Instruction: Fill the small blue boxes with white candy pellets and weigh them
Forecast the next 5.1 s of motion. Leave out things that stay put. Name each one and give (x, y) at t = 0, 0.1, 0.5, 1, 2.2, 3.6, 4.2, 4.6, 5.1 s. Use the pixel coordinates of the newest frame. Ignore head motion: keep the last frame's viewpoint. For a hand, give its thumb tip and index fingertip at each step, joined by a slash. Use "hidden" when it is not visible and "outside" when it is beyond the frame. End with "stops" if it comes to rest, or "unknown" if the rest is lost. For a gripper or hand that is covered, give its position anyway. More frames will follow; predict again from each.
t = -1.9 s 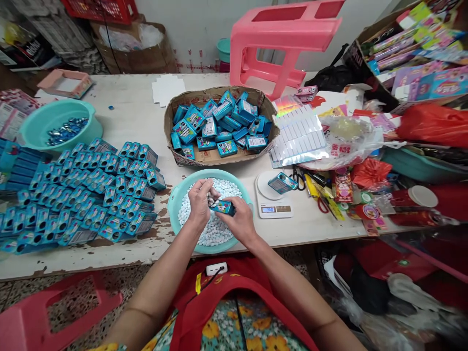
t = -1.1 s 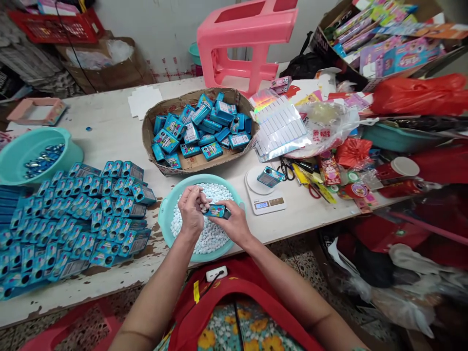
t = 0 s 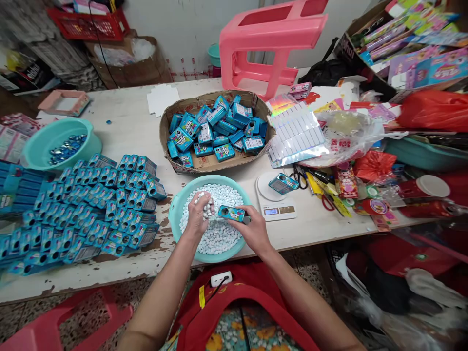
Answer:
small blue candy box: (232, 214) (228, 213) (222, 211) (222, 207) (231, 210) (310, 218) (311, 224) (307, 226) (311, 225)
left hand: (211, 196)/(210, 197) (210, 194)/(207, 193) (207, 185)/(203, 186) (205, 183)/(208, 193) (214, 198)/(214, 202) (286, 172)/(292, 173) (263, 168)/(258, 169) (261, 188)/(260, 188) (289, 173)/(293, 175)
right hand: (229, 220)/(234, 208) (223, 219)/(228, 209) (218, 217)/(222, 207) (218, 215)/(222, 204) (228, 218)/(234, 206) (311, 220)/(313, 216) (311, 226)/(314, 222) (308, 228)/(311, 223) (312, 227)/(315, 224)

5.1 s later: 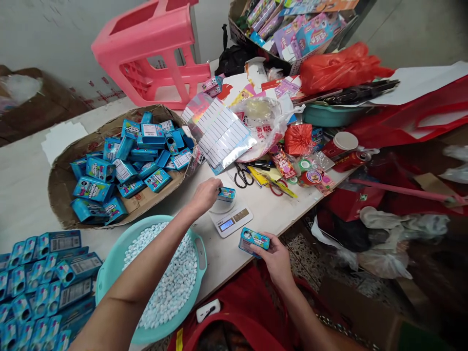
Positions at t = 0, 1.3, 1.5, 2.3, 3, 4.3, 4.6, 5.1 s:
small blue candy box: (225, 195) (225, 195) (225, 195) (225, 195) (217, 192) (92, 258) stops
small blue candy box: (254, 241) (249, 248) (250, 246) (253, 234) (245, 223) (216, 200) (208, 204) (148, 275)
left hand: (217, 191)/(223, 190) (168, 255)/(167, 251) (169, 258)/(168, 256) (212, 195)/(215, 196) (212, 198)/(213, 189) (175, 246)/(172, 240) (158, 252)/(158, 258) (87, 270)/(98, 282)
right hand: (253, 245)/(259, 235) (247, 253)/(254, 240) (248, 250)/(255, 239) (252, 237)/(258, 228) (243, 226)/(249, 217) (224, 208)/(232, 195) (201, 210)/(210, 196) (146, 284)/(142, 269)

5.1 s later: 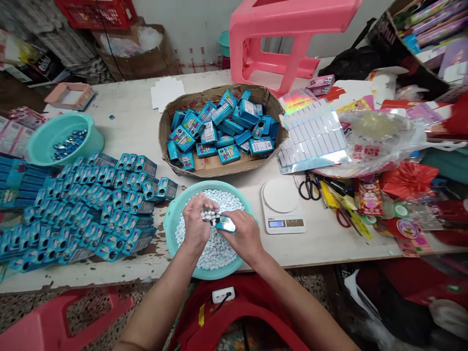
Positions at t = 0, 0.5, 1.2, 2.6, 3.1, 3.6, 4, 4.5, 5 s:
small blue candy box: (223, 223) (242, 220) (292, 192) (290, 196) (290, 196) (292, 207) (247, 216) (232, 215) (174, 221)
small blue candy box: (261, 146) (261, 146) hidden (251, 251) (288, 245) (282, 245) hidden hidden hidden
right hand: (220, 229)/(222, 216) (235, 225)/(239, 209) (288, 193)/(297, 184) (250, 258)/(255, 243) (283, 250)/(291, 244) (293, 228)/(316, 212) (246, 224)/(249, 210) (233, 224)/(237, 211) (232, 222)/(237, 201)

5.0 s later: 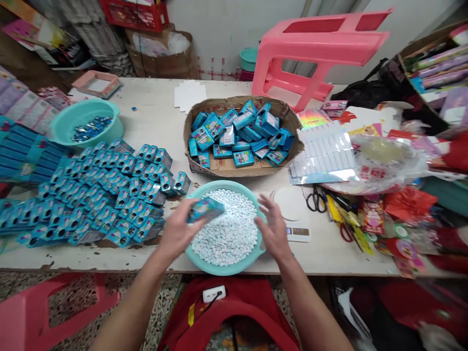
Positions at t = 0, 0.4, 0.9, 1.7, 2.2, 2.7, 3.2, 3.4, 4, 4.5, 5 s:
small blue candy box: (205, 210) (171, 200) (167, 202) stops
small blue candy box: hidden (283, 250) (293, 241) (244, 232) (242, 231) (245, 230) (244, 230) (246, 228) (267, 220) (248, 225) (243, 227)
left hand: (205, 220)/(202, 202) (171, 203)/(162, 197) (226, 212)/(220, 208) (229, 199)/(230, 206) (231, 200)/(232, 208) (237, 198)/(236, 206) (239, 199)/(239, 205) (240, 200)/(243, 205) (248, 211)/(246, 206) (230, 201)/(229, 206) (231, 195)/(229, 205)
right hand: (257, 217)/(263, 199) (282, 256)/(290, 242) (293, 244)/(300, 236) (236, 236)/(241, 226) (234, 234)/(241, 222) (236, 233)/(244, 220) (237, 234)/(244, 220) (237, 232)/(244, 219) (262, 229)/(270, 215) (243, 231)/(249, 219) (234, 232)/(242, 220)

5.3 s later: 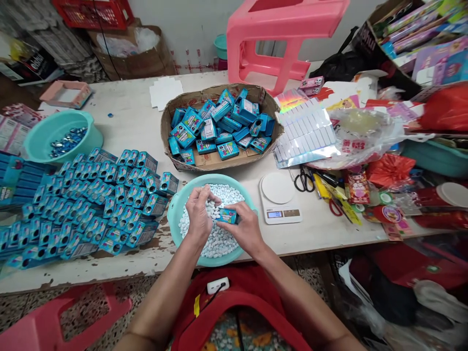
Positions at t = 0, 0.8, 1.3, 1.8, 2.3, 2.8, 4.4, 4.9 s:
small blue candy box: (227, 215) (227, 214) (230, 211) (287, 187) stops
small blue candy box: (227, 149) (227, 149) (227, 149) (227, 149) (233, 149) (266, 206) (287, 244) (287, 241)
left hand: (208, 188)/(208, 197) (215, 185)/(215, 195) (209, 181)/(210, 188) (223, 180)/(223, 177) (237, 157)/(231, 143) (260, 215)/(259, 188) unknown
right hand: (218, 223)/(224, 210) (220, 221)/(227, 207) (225, 218)/(231, 203) (287, 187)/(295, 181) (320, 201)/(326, 198) (269, 208)/(269, 194) (291, 240)/(291, 238) (283, 243)/(288, 239)

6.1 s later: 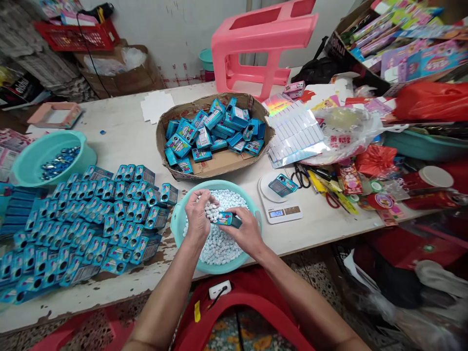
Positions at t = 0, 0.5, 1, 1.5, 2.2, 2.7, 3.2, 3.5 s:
small blue candy box: (228, 218) (224, 214) (229, 216) (243, 212) (234, 224) (237, 220) (235, 222) (233, 220)
left hand: (208, 192)/(207, 195) (208, 194)/(210, 197) (191, 188)/(202, 192) (233, 209)/(232, 208) (211, 198)/(212, 203) (216, 194)/(216, 199) stops
right hand: (222, 225)/(226, 213) (221, 219)/(224, 208) (229, 221)/(232, 209) (246, 219)/(250, 207) (229, 228)/(230, 218) (231, 227)/(234, 216) stops

